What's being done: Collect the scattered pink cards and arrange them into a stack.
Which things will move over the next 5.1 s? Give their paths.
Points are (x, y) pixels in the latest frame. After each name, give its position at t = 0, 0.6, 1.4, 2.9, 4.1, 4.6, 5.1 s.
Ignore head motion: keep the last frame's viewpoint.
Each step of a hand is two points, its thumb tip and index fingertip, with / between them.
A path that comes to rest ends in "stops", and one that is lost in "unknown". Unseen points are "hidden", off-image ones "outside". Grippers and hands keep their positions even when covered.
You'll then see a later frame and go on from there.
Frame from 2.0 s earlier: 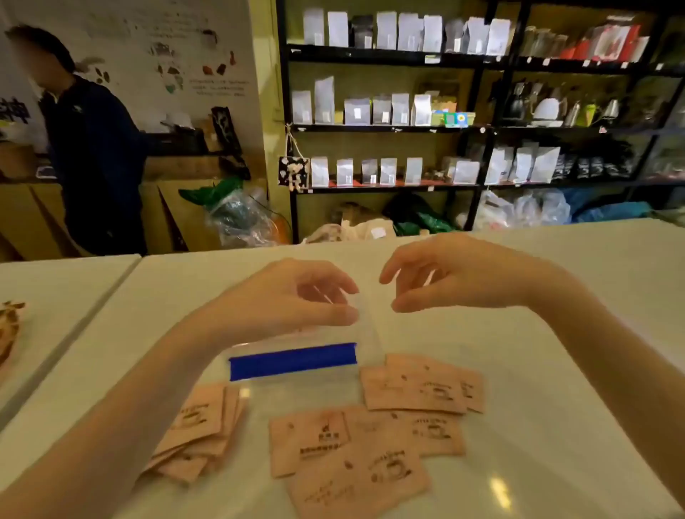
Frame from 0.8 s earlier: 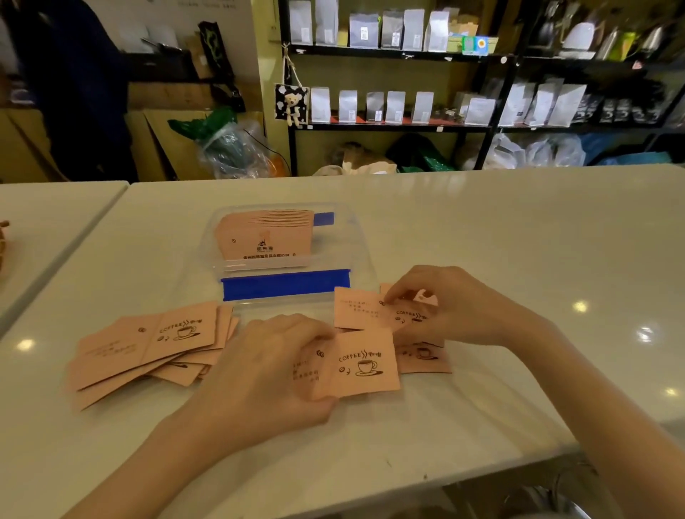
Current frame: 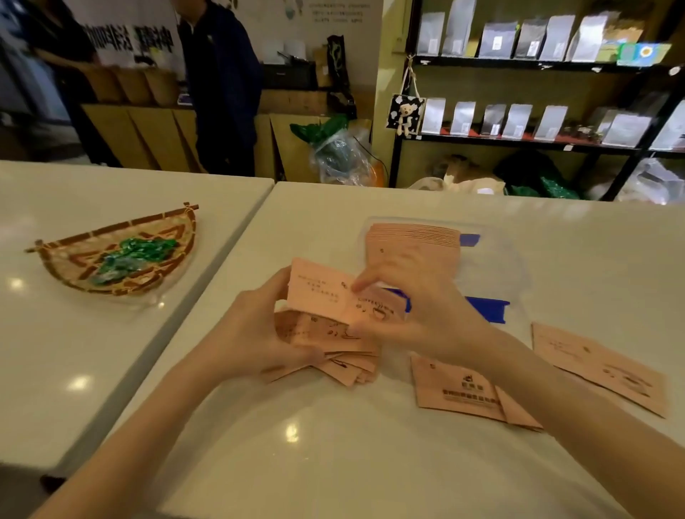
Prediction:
pink coffee-print card: (345, 296) (341, 323) (347, 324) hidden hidden hidden hidden
pink logo-print card: (462, 388) (462, 388) (444, 381) (314, 331) hidden hidden hidden
pink coffee-print card: (520, 410) (520, 410) (540, 400) (340, 300) (335, 326) stops
pink coffee-print card: (597, 367) (597, 367) (597, 367) (597, 367) (597, 367) (608, 367) (623, 339)
left hand: (333, 361)/(323, 264) (355, 358)/(355, 291) (511, 425)/(495, 335) (340, 348)/(338, 284) (593, 344)/(597, 264) (623, 395)/(608, 326) (626, 364)/(624, 288)
right hand: (346, 325)/(343, 287) (350, 352)/(352, 319) (561, 448)/(538, 356) (334, 326)/(335, 265) (590, 328)/(582, 275) (629, 398)/(611, 341) (628, 369)/(618, 311)

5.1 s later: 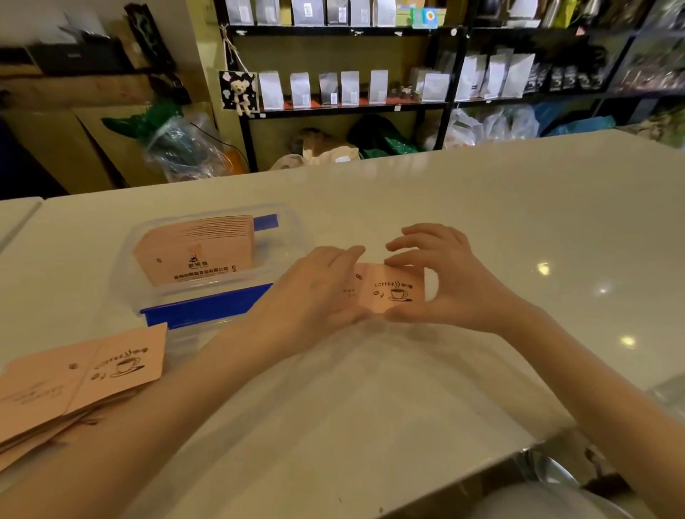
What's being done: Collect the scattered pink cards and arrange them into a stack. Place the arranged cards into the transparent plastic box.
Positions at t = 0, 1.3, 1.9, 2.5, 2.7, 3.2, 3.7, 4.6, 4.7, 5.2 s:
pink coffee-print card: (375, 289) (11, 353) (27, 391) (79, 389) (72, 401) hidden hidden hidden hidden hidden
stack of pink cards: (77, 396) (77, 396) (77, 396) (67, 404) (61, 413) (66, 400) (151, 380) (150, 382) (151, 388) (147, 397)
left hand: (380, 311)/(373, 239) outside outside/(14, 342) (37, 428)/(70, 376) (28, 445)/(67, 380) (44, 453)/(34, 365) (147, 418)/(120, 320) (141, 427)/(121, 351) (140, 437)/(129, 359) (91, 470)/(117, 362)
right hand: (382, 315)/(377, 261) (45, 379)/(51, 298) (48, 379)/(62, 334) (71, 408)/(114, 360) (63, 419)/(95, 355) (79, 434)/(109, 366) (178, 411)/(180, 319) (182, 418)/(196, 337) (184, 424)/(192, 340) (207, 415)/(197, 341)

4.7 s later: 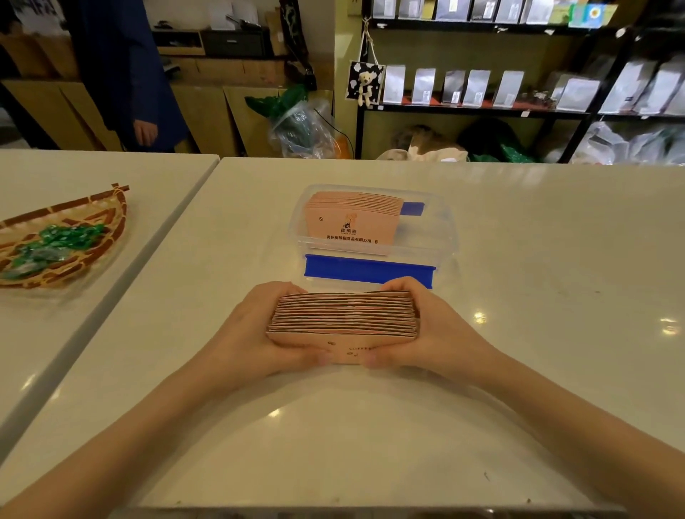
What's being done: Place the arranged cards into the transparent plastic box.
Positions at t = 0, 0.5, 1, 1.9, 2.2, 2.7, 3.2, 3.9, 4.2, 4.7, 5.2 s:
stack of pink cards: (342, 323) (343, 330) (344, 324) (352, 217) (350, 229) (350, 228) (351, 230) (351, 234) stops
left hand: (334, 359)/(327, 295) (310, 371)/(318, 295) (319, 353)/(332, 302) (325, 225)/(334, 193) (323, 240)/(332, 213) (318, 234)/(330, 204) (325, 237)/(330, 206) (326, 241)/(321, 207) (326, 242)/(321, 218) (328, 240)/(319, 212) (328, 238)/(320, 222)
right hand: (358, 361)/(365, 294) (380, 359)/(372, 296) (370, 345)/(366, 298) (375, 222)/(373, 193) (367, 236)/(368, 209) (368, 228)/(364, 206) (365, 237)/(363, 210) (372, 234)/(373, 209) (377, 229)/(381, 214) (384, 223)/(384, 213) (389, 220)/(383, 215)

